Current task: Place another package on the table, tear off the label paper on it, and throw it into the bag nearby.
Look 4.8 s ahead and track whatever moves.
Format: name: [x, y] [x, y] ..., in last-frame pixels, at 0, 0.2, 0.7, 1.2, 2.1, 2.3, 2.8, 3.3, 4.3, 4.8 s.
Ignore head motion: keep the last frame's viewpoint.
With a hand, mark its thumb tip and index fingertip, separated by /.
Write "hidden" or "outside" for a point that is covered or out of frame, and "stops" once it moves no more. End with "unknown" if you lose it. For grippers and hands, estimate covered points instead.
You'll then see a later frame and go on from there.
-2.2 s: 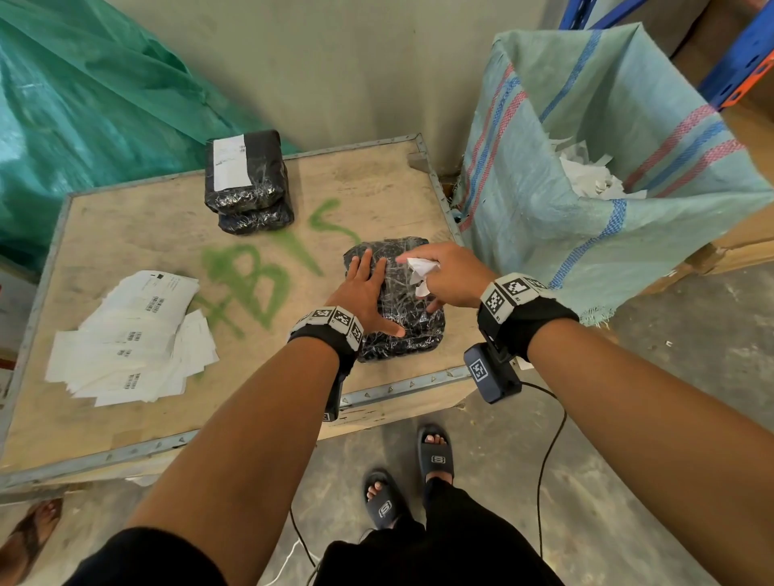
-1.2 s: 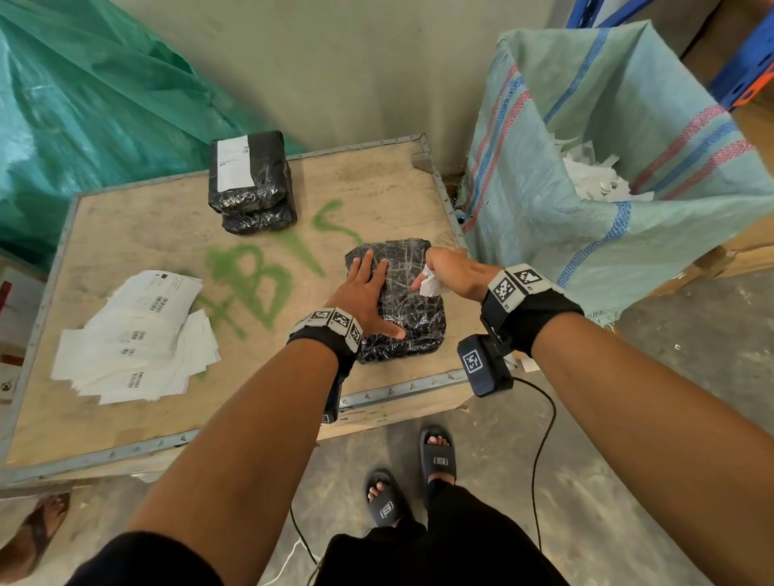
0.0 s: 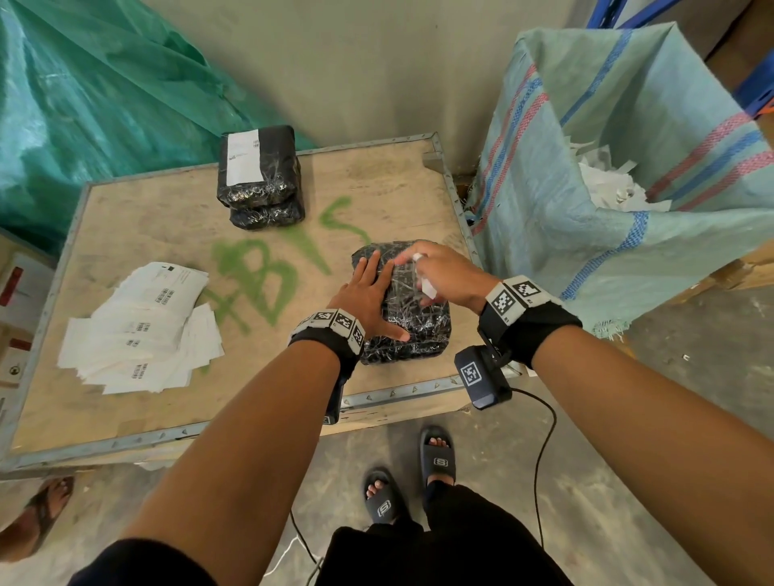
crumpled white label paper: [426, 282] [413, 266] [426, 257] [557, 124] hidden hidden hidden hidden hidden hidden
black plastic-wrapped package: [258, 166] [258, 166] [258, 166] [258, 166] [258, 166] [258, 166] [258, 166] [250, 158] [266, 171] [260, 226]
white shipping label: [243, 157] [243, 157] [243, 157] [243, 157] [243, 157] [243, 157] [243, 157] [237, 151] [257, 168] [247, 220]
left hand: [406, 340]/[389, 260] [406, 338]/[389, 263] [407, 340]/[390, 260] [407, 337]/[391, 259] [407, 338]/[392, 258] [407, 339]/[393, 257] [314, 273]/[298, 244] [214, 151]/[187, 137] [233, 182]/[227, 154] [219, 237]/[213, 207]
right hand: [415, 266]/[392, 263] [417, 274]/[388, 247] [440, 247]/[446, 271] [542, 143]/[599, 105] [570, 131]/[556, 152] [468, 202]/[463, 205] [352, 248]/[355, 243] [247, 142]/[256, 118] [266, 179]/[283, 146] [260, 239]/[276, 202]

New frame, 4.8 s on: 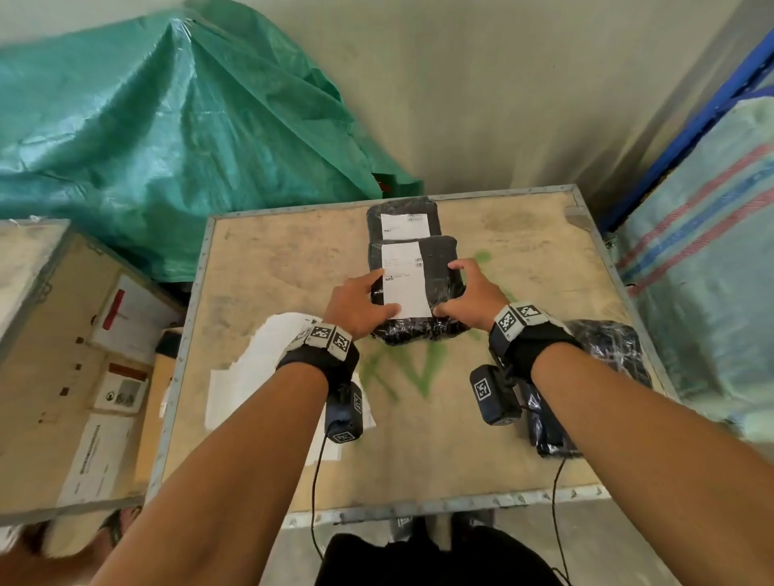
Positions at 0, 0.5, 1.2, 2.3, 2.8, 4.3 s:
black plastic-wrapped package: [416, 286] [437, 390] [440, 406] stops
white shipping label: [405, 279] [427, 387] [431, 407] [430, 413] stops
left hand: [399, 307]/[385, 269] [423, 430]/[406, 379] [418, 438]/[397, 391] [435, 451]/[401, 358] stops
right hand: [438, 310]/[450, 267] [459, 433]/[473, 379] [470, 427]/[477, 390] [418, 376]/[414, 362] [417, 374]/[420, 375] [431, 367]/[432, 369]

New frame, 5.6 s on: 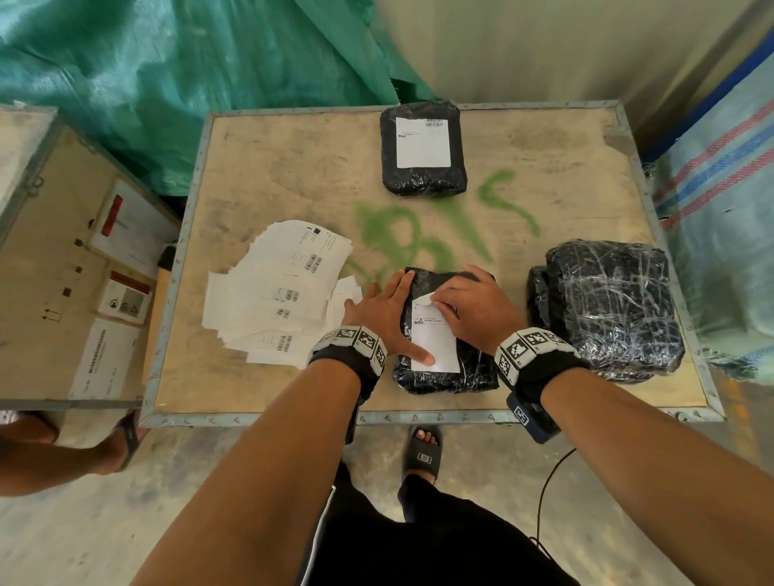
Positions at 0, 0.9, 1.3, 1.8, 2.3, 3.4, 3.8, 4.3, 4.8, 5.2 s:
white shipping label: [433, 333] [438, 336] [436, 339] [437, 340] [438, 342] [439, 346] [437, 351] stops
left hand: [431, 363]/[409, 274] [435, 362]/[424, 270] [438, 362]/[425, 270] [437, 363]/[423, 272] [436, 362]/[423, 274] [434, 372]/[421, 286] [432, 378]/[420, 286] stops
right hand: [439, 302]/[437, 301] [445, 303]/[435, 268] [443, 310]/[444, 307] [442, 312]/[443, 310] [441, 321]/[438, 319] [445, 323]/[439, 315] [438, 330]/[438, 327] [434, 334]/[438, 325] [439, 344]/[447, 338] [441, 350]/[441, 327]

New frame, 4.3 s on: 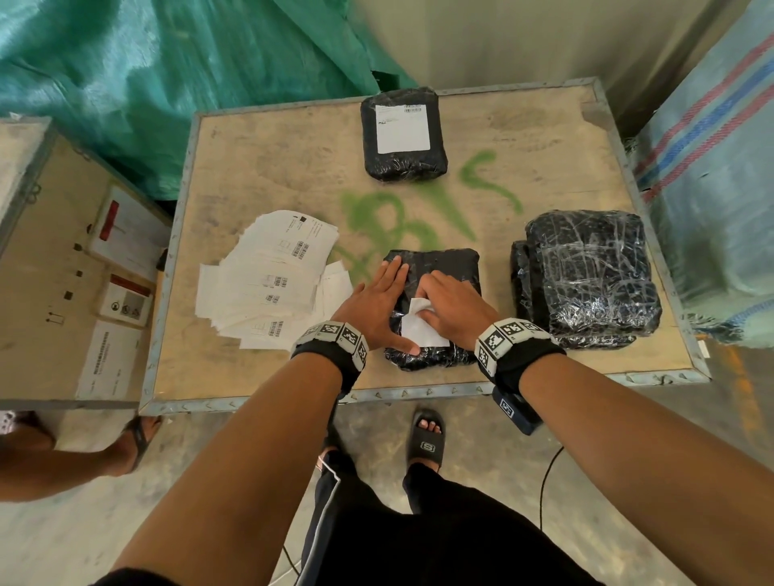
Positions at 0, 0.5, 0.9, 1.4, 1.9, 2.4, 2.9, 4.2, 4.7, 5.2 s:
white shipping label: [421, 325] [423, 328] [417, 325] [422, 328] [428, 329] [425, 327] [427, 326] [424, 334] [432, 332] [434, 333]
left hand: [418, 353]/[404, 266] [417, 353]/[403, 266] [419, 353]/[403, 266] [419, 353]/[404, 266] [420, 353]/[404, 266] [421, 347]/[405, 271] [419, 343]/[405, 271] [424, 354]/[415, 277] stops
right hand: [418, 309]/[421, 300] [423, 319]/[430, 312] [426, 324]/[423, 301] [424, 325]/[429, 314] [425, 328]/[430, 315] [421, 322]/[423, 311] [424, 325]/[431, 315] [433, 333]/[434, 327] [437, 335]/[439, 330] [438, 337]/[440, 332]

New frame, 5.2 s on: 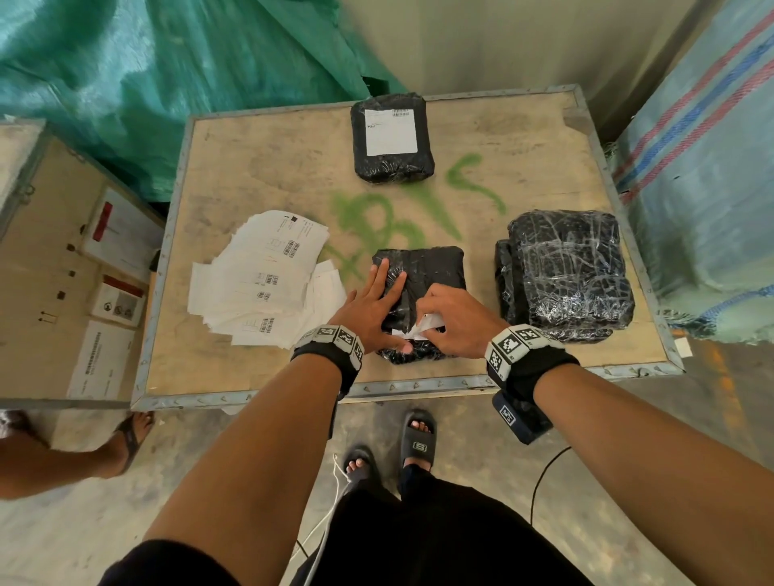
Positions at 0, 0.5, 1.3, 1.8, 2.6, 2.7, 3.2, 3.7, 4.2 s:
right hand: [423, 331]/[425, 326] [427, 332]/[415, 323] [427, 334]/[414, 322] [424, 336]/[401, 309] [426, 334]/[418, 336] [426, 333]/[419, 336] [430, 336]/[426, 339] [429, 336]/[431, 340] [432, 334]/[437, 340]

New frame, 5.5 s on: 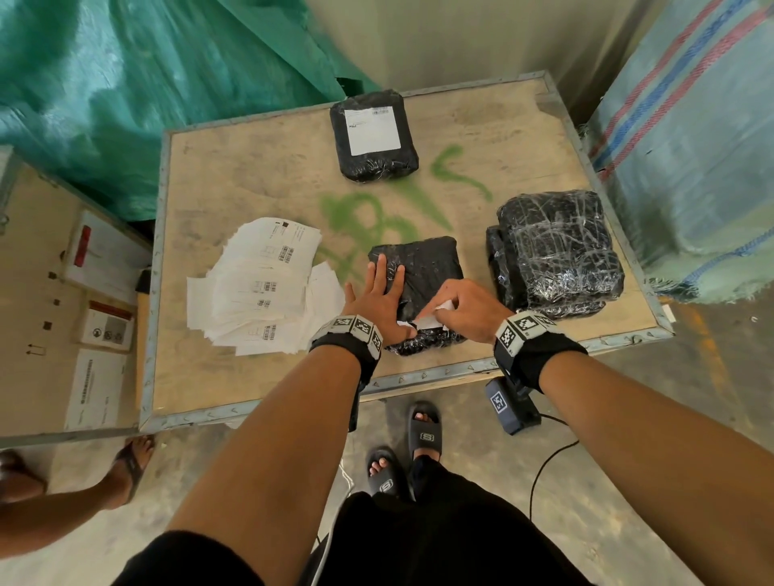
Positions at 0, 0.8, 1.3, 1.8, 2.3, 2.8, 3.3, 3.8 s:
right hand: [438, 310]/[417, 316] [439, 316]/[426, 277] [436, 313]/[433, 310] [427, 309]/[436, 308] [433, 298]/[448, 311] [419, 306]/[433, 298] [439, 285]/[437, 286] [440, 305]/[433, 286]

